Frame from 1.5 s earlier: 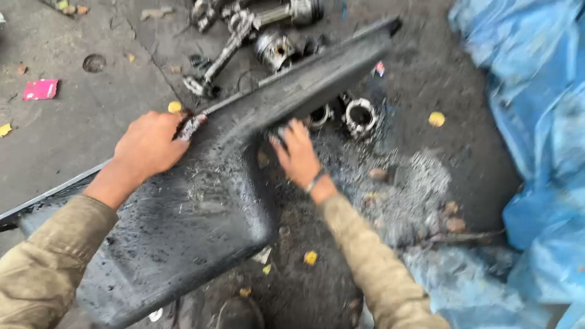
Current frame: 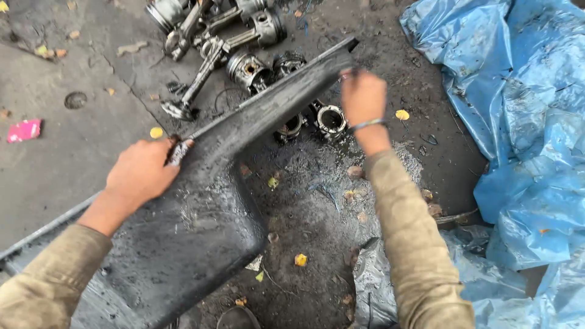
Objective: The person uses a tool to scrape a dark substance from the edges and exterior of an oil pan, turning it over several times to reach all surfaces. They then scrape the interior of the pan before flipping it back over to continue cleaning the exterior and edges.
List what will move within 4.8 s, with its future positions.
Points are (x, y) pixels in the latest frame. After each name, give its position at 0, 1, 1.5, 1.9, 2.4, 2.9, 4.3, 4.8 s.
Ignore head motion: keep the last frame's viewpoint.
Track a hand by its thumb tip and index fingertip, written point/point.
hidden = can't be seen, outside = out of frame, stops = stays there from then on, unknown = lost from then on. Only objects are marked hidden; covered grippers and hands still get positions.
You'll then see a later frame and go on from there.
black metal oil pan: (187, 215) (176, 216) (190, 209) (206, 211) (208, 215) (196, 221) (183, 211) (183, 216)
black-handled scraper: (353, 75) (266, 137) (306, 108) (266, 160) (283, 160) (263, 178) (286, 105) (258, 126)
left hand: (173, 162)/(171, 151) (177, 155)/(176, 145) (192, 159)/(191, 151) (211, 161)/(208, 155) (211, 164)/(208, 158) (200, 166)/(199, 157) (174, 155)/(180, 142) (174, 157)/(180, 144)
right hand: (345, 75)/(354, 80) (280, 135)/(284, 133) (292, 115)/(311, 125) (257, 166)/(268, 158) (281, 159)/(296, 163) (262, 175)/(279, 174) (268, 114)/(283, 119) (272, 126)/(284, 128)

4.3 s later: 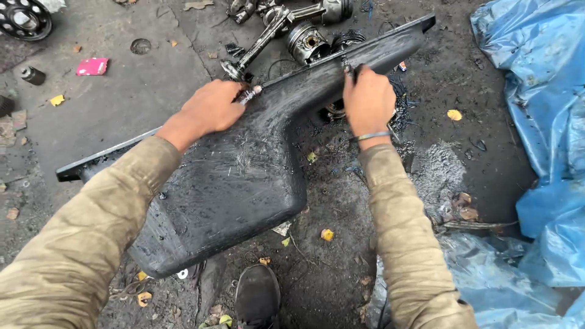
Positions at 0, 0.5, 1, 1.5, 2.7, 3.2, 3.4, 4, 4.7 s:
black-handled scraper: (350, 70) (318, 89) (407, 70) (364, 66) (414, 52) (401, 53) (349, 92) (330, 106) (320, 110)
left hand: (238, 105)/(243, 95) (237, 108)/(242, 97) (239, 115)/(239, 107) (244, 117)/(242, 107) (243, 110)/(242, 103) (242, 109)/(242, 103) (245, 105)/(242, 100) (256, 106)/(252, 100) (259, 98)/(253, 95)
right hand: (331, 77)/(343, 84) (332, 91)/(342, 94) (393, 63)/(402, 76) (368, 59)/(377, 68) (410, 49)/(413, 64) (386, 64)/(399, 71) (352, 95)/(358, 93) (332, 109)/(336, 106) (327, 107)/(329, 111)

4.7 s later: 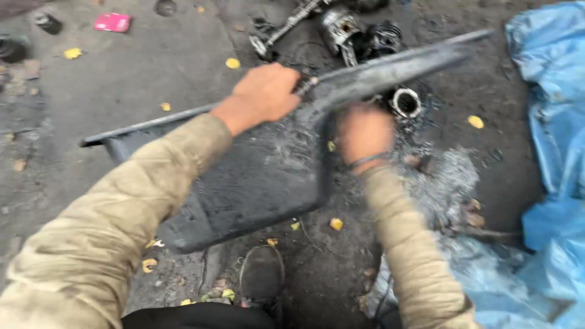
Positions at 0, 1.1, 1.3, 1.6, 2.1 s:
black metal oil pan: (270, 151) (269, 141) (264, 137) stops
black-handled scraper: (346, 113) (323, 119) (311, 144) (310, 153) (315, 126)
left hand: (291, 93)/(284, 89) (280, 85)/(279, 77) (280, 81)/(277, 77) (277, 83)/(277, 72) (281, 84)/(280, 72)
right hand: (354, 112)/(354, 115) (313, 124)/(329, 130) (306, 143)/(322, 144) (303, 153)/(324, 155) (312, 129)/(326, 133)

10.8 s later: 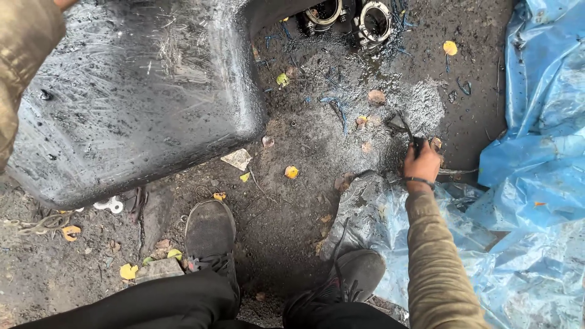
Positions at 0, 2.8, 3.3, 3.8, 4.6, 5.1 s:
black metal oil pan: hidden hidden hidden hidden (131, 50) (149, 57)
black-handled scraper: (413, 139) (379, 149) (357, 165) (358, 142) (248, 66) (251, 56)
right hand: (412, 145)/(416, 141) (365, 157)/(380, 156) (346, 163)/(357, 161) (361, 136)/(364, 133) (248, 65)/(258, 73) (246, 52)/(254, 49)

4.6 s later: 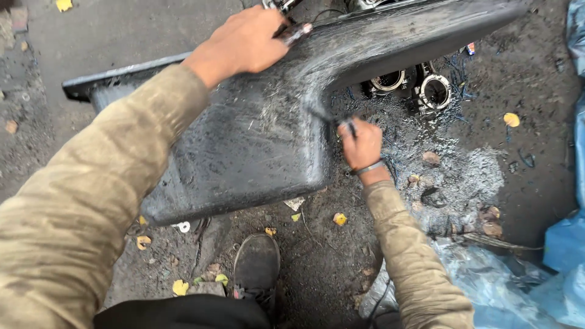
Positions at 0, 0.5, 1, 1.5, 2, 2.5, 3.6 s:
black metal oil pan: (261, 110) (274, 117) (274, 119) (271, 111) (276, 115) (277, 114) (297, 127)
black-handled scraper: (340, 122) (341, 114) (336, 116) (408, 84) (417, 87) (427, 92) (403, 153)
left hand: (284, 42)/(283, 33) (275, 53)/(276, 43) (272, 58)/(277, 42) (275, 52)/(275, 43) (276, 51)/(274, 46) (278, 49)/(277, 44) (332, 123)/(330, 116)
right hand: (342, 122)/(346, 128) (338, 110)/(345, 108) (342, 114)/(352, 113) (387, 96)/(392, 99) (398, 88)/(397, 92) (404, 87)/(397, 98) (427, 137)/(410, 132)

